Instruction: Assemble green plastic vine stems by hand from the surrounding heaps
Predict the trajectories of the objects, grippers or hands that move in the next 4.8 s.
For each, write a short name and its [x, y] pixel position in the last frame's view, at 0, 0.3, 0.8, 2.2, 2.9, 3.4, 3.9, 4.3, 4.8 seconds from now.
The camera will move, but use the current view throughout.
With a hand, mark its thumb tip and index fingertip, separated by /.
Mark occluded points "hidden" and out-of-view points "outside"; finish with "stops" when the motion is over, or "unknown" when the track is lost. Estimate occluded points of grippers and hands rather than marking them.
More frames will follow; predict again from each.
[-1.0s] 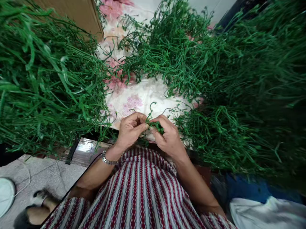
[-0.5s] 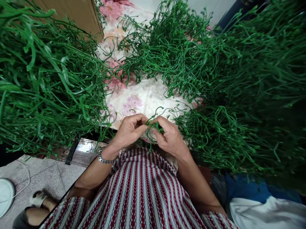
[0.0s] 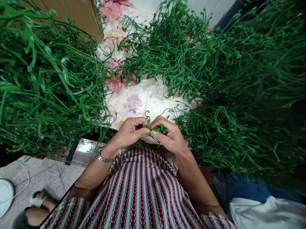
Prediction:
small bunch of green plastic sprigs: [161, 130] [158, 130] [155, 133] [156, 129] [245, 129] hidden hidden hidden hidden
left hand: [150, 130]/[144, 132] [149, 131]/[143, 133] [156, 128]/[144, 133] [154, 113]/[147, 120] [148, 97]/[142, 104] [148, 96]/[144, 102] [146, 95]/[144, 101] [147, 96]/[147, 104] [157, 121]/[152, 127]
right hand: [151, 131]/[153, 130] [154, 130]/[152, 128] [160, 134]/[152, 132] [148, 129]/[151, 135] [226, 120]/[227, 117] [219, 126]/[238, 106] unknown

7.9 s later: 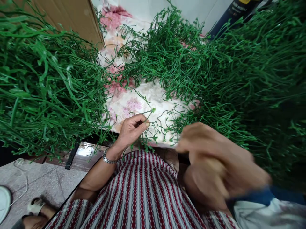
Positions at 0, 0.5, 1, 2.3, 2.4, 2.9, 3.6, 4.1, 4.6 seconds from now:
green plastic branched vine stem: [146, 123] [148, 127] [146, 130] [145, 125] [145, 126] [149, 124] [147, 126] [144, 133] [143, 131]
left hand: [149, 123]/[146, 126] [151, 129]/[150, 130] [152, 132]/[147, 139] [152, 116]/[148, 117] [152, 117]/[148, 118] [150, 127]/[144, 130] [149, 124]/[146, 130] [151, 129]/[143, 134] [149, 124]/[143, 129]

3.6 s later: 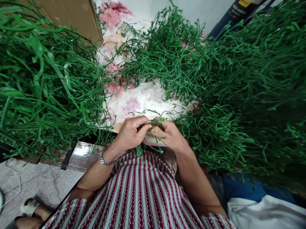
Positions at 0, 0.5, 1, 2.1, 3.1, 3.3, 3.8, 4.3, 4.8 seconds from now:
green plastic branched vine stem: [147, 127] [144, 134] [143, 132] [141, 126] [142, 132] [141, 137] [143, 143] [144, 148] [145, 126]
small bunch of green plastic sprigs: hidden hidden [162, 130] [179, 119] [158, 130] [158, 136] [161, 143] [166, 144] [176, 122]
left hand: [149, 125]/[146, 131] [151, 130]/[143, 135] [149, 126]/[143, 130] [147, 120]/[145, 125] [149, 120]/[150, 124] [148, 118]/[146, 126] [151, 122]/[144, 133] [142, 120]/[137, 133] [143, 109]/[147, 118]
right hand: [152, 127]/[152, 132] [149, 136]/[152, 142] [152, 130]/[152, 136] [172, 113]/[163, 114] [150, 132]/[147, 135] [151, 136]/[153, 143] [155, 142]/[159, 149] [171, 145]/[174, 154] [168, 122]/[163, 122]

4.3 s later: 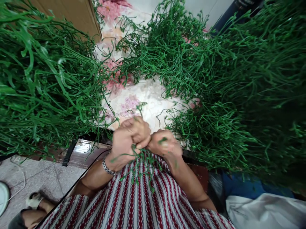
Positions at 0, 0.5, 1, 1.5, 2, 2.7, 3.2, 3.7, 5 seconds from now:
green plastic branched vine stem: [141, 146] [143, 124] [149, 115] [155, 123] [153, 126] [150, 128] [151, 142] [152, 129] [153, 130]
small bunch of green plastic sprigs: [164, 142] [175, 120] [170, 126] [171, 127] [173, 129] [165, 130] [162, 145] [185, 128] [164, 135]
left hand: [140, 118]/[135, 131] [141, 106]/[145, 116] [142, 94]/[146, 93] [154, 122]/[165, 121] [156, 126]/[160, 129] [152, 126]/[154, 130] [149, 139]/[148, 147] [157, 124]/[154, 125] [155, 130]/[154, 131]
right hand: [170, 143]/[172, 152] [167, 119]/[163, 120] [158, 126]/[160, 126] [163, 124]/[163, 124] [164, 126]/[162, 125] [156, 131]/[154, 123] [163, 143]/[163, 147] [172, 124]/[169, 123] [161, 132]/[157, 133]

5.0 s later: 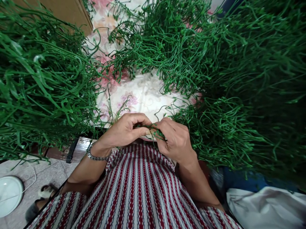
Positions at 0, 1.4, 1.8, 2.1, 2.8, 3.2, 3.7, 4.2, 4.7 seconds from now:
green plastic branched vine stem: [149, 130] [146, 143] [141, 136] [146, 132] [148, 126] [149, 130] [141, 139] [138, 128] [143, 127]
small bunch of green plastic sprigs: [161, 135] [161, 145] [177, 138] [164, 127] [159, 133] [164, 133] [158, 139] hidden hidden
left hand: [150, 131]/[150, 131] [149, 144]/[142, 151] [145, 134]/[143, 138] [151, 128]/[145, 131] [150, 128]/[153, 128] [150, 127]/[154, 124] [143, 120]/[143, 127] [144, 120]/[144, 124] [148, 123]/[147, 125]
right hand: [158, 132]/[154, 133] [148, 147]/[152, 146] [165, 142]/[164, 143] [152, 127]/[153, 127] [149, 130]/[147, 129] [151, 129]/[150, 128] [148, 141]/[148, 143] outside [229, 131]/[260, 105]

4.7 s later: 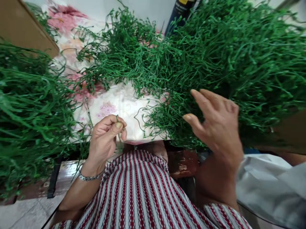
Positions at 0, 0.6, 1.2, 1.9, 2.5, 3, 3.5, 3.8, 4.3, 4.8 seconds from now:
green plastic branched vine stem: [118, 127] [136, 132] outside hidden hidden hidden hidden hidden hidden hidden
green plastic vine stem with forked tips: hidden hidden hidden hidden hidden [99, 56] hidden [169, 106] [119, 141] [125, 135]
left hand: [122, 123]/[122, 125] [124, 140]/[127, 126] [114, 128]/[119, 133] [116, 128]/[125, 126] [122, 123]/[129, 123] [121, 121]/[127, 121] [121, 122]/[127, 121] [113, 121]/[119, 111] [122, 126]/[125, 123] [130, 123]/[130, 122]
right hand: [184, 115]/[195, 92] [136, 130]/[131, 130] outside [39, 62]/outside [147, 48]/[148, 40] [101, 55]/[99, 55] unknown

